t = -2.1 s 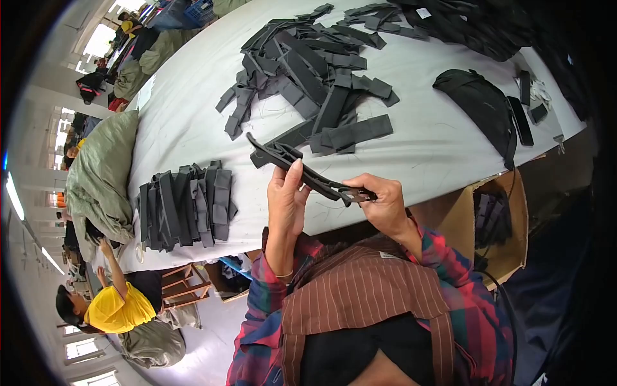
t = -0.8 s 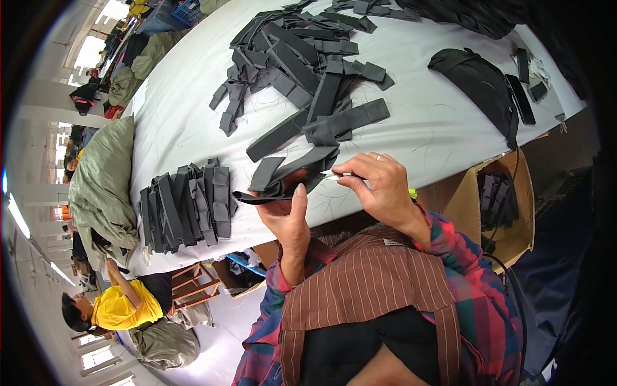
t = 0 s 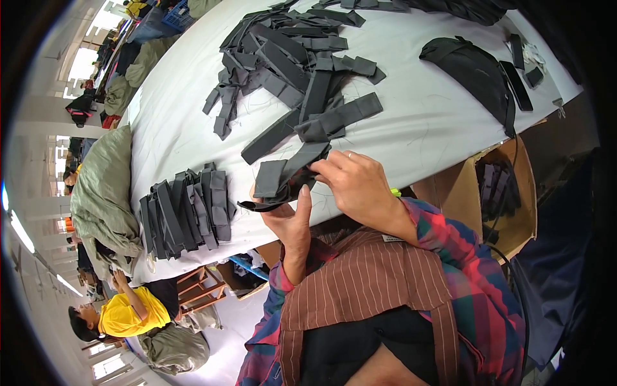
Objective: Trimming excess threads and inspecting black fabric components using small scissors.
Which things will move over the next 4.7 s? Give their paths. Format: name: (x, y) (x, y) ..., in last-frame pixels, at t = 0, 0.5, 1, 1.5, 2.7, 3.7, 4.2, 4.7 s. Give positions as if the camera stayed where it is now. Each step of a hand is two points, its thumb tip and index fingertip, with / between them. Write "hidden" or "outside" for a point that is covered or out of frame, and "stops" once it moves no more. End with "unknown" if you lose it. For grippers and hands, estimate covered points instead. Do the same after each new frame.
black padded fabric strap: (284, 183) (285, 188) (292, 184) (313, 195) (313, 206) (300, 191) (303, 188) (305, 190)
small thread snips with neon cord: (316, 175) (312, 175) (336, 159) (311, 157) (330, 149) (324, 184) (310, 184) (317, 179)
left hand: (308, 191)/(267, 175) (313, 190)/(272, 173) (281, 178)/(264, 159) (308, 183)/(302, 159) (315, 196)/(314, 167) (303, 185)/(279, 166) (312, 190)/(287, 167) (310, 190)/(284, 167)
right hand: (323, 179)/(319, 171) (327, 173)/(325, 171) (340, 164)/(333, 150) (320, 159)/(310, 150) (326, 163)/(322, 147) (325, 194)/(312, 180) (315, 183)/(311, 176) (319, 179)/(318, 173)

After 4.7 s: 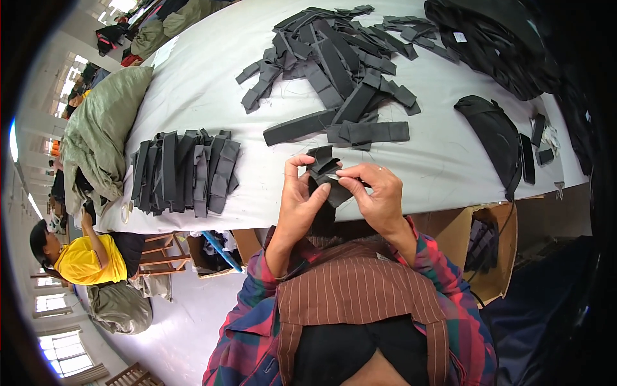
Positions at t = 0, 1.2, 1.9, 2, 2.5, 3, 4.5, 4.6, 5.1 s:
black padded fabric strap: (326, 185) (320, 184) (324, 184) (326, 185) (343, 190) (330, 187) (324, 193) stops
small thread snips with neon cord: (340, 179) (339, 197) (347, 203) (364, 190) (377, 153) (345, 199) (338, 175) stops
left hand: (330, 187)/(313, 157) (315, 181)/(308, 159) (322, 185)/(307, 158) (322, 187)/(307, 159) (332, 204)/(326, 182) (324, 178)/(336, 176) (317, 179)/(319, 195) (318, 179)/(319, 195) (321, 180)/(317, 201)
right hand: (343, 180)/(343, 173) (339, 202)/(341, 193) (343, 204)/(344, 198) (347, 194)/(350, 185) (362, 151)/(372, 155) (353, 195)/(344, 188) (343, 178)/(342, 170) stops

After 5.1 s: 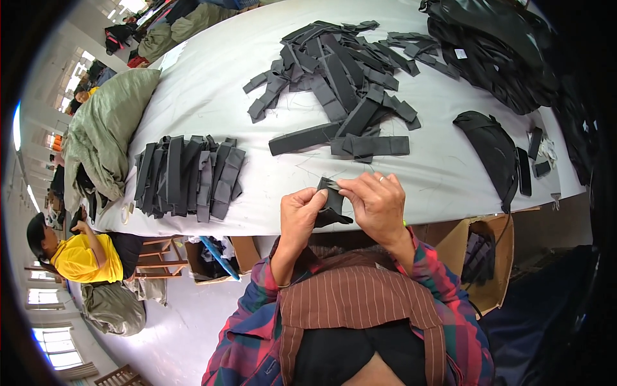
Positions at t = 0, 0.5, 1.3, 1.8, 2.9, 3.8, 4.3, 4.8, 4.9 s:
black padded fabric strap: (331, 204) (328, 204) (327, 205) (327, 207) (317, 205) (319, 204) (316, 187) (310, 174) (311, 175)
small thread snips with neon cord: (340, 187) (341, 188) (350, 188) (343, 190) (346, 193) (345, 192) (364, 181) (348, 194) (345, 194)
left hand: (324, 190)/(320, 211) (322, 191)/(316, 211) (322, 193)/(316, 212) (320, 196)/(320, 208) (314, 191)/(314, 206) (313, 188)/(318, 202) (317, 195)/(316, 180) (316, 193)/(308, 187) (318, 193)/(309, 188)
right hand: (345, 190)/(343, 183) (346, 191)/(345, 184) (349, 193)/(347, 184) (346, 193)/(346, 185) (353, 197)/(353, 188) (350, 197)/(350, 188) (359, 185)/(362, 176) (347, 197)/(347, 189) (345, 198)/(344, 191)

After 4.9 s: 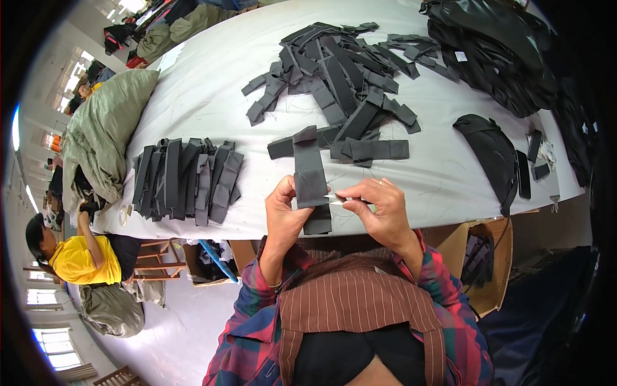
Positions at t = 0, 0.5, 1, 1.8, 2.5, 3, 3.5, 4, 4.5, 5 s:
black padded fabric strap: (310, 179) (309, 179) (300, 179) (285, 178) (302, 178) (311, 181) (311, 170) (330, 179) (322, 172) (329, 175)
small thread snips with neon cord: (345, 199) (345, 201) (340, 197) (338, 194) (339, 200) (351, 193) (345, 213) (339, 219) (358, 185) (351, 187)
left hand: (318, 198)/(309, 193) (320, 198)/(310, 196) (317, 196)/(307, 200) (312, 193)/(304, 201) (314, 191)/(307, 190) (320, 195)/(311, 196) (313, 187)/(298, 181) (319, 192)/(326, 184) (320, 190)/(319, 180) (327, 195)/(326, 184)
right hand: (344, 204)/(344, 196) (343, 206)/(342, 199) (342, 201)/(344, 196) (337, 199)/(342, 192) (338, 203)/(339, 196) (344, 196)/(343, 190) (332, 216)/(333, 209) (333, 218)/(332, 211) (354, 189)/(355, 179) (351, 191)/(353, 183)

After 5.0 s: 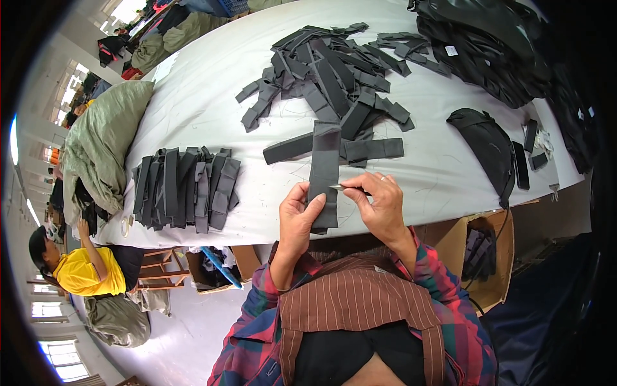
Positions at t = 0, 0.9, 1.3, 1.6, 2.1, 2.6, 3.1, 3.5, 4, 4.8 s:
black padded fabric strap: (324, 177) (334, 178) (346, 177) (335, 188) (326, 200) (327, 212) stops
small thread snips with neon cord: (345, 187) (359, 178) (365, 174) (358, 182) (356, 190) (384, 202) (348, 215) (359, 213) (352, 217) (345, 222)
left hand: (323, 197)/(321, 186) (333, 201)/(329, 194) (344, 208)/(336, 190) (328, 191)/(319, 164) (333, 188)/(318, 172) (330, 204)/(326, 190) (330, 204)/(326, 191) (332, 205)/(327, 191) (334, 206)/(328, 193) (326, 211)/(324, 192)
right hand: (346, 191)/(347, 183) (349, 183)/(354, 171) (346, 185)/(356, 158) (341, 203)/(341, 170) (341, 204)/(338, 185) (375, 209)/(377, 193) (348, 220)/(347, 212) (362, 216)/(360, 207) (354, 219)/(353, 214) (345, 222)/(345, 219)

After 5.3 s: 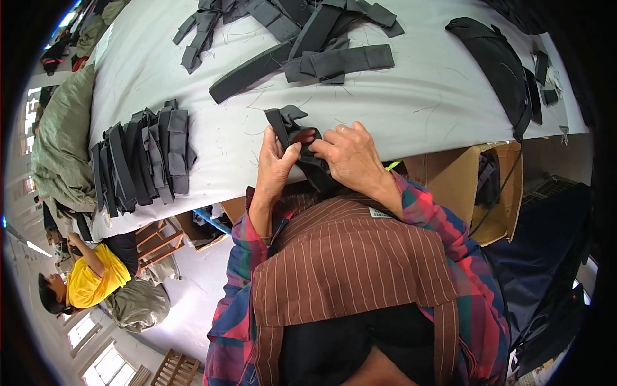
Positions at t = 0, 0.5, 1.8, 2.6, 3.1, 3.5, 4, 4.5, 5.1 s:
black padded fabric strap: (301, 150) (299, 150) (129, 168) hidden hidden hidden hidden hidden hidden
small thread snips with neon cord: hidden hidden (349, 111) (382, 96) (389, 98) (396, 96) (348, 109) (290, 125) (280, 155)
black padded fabric strap: (340, 62) (340, 62) (340, 62) (343, 64) (353, 75) (289, 83) (237, 154) (239, 162) (242, 162)
left hand: (298, 145)/(293, 120) (297, 145)/(292, 123) (138, 154)/(116, 160) (325, 82)/(309, 53) (341, 90)/(343, 66) (299, 96)/(313, 64) (212, 139)/(238, 116) (208, 151)/(238, 124) (204, 147)/(230, 116)
right hand: (322, 151)/(320, 150) (319, 155)/(317, 151) (338, 118)/(335, 124) (376, 98)/(369, 100) (379, 96)/(370, 99) (386, 96)/(374, 99) (345, 111)/(341, 96) (295, 126)/(289, 121) (281, 161)/(273, 147)

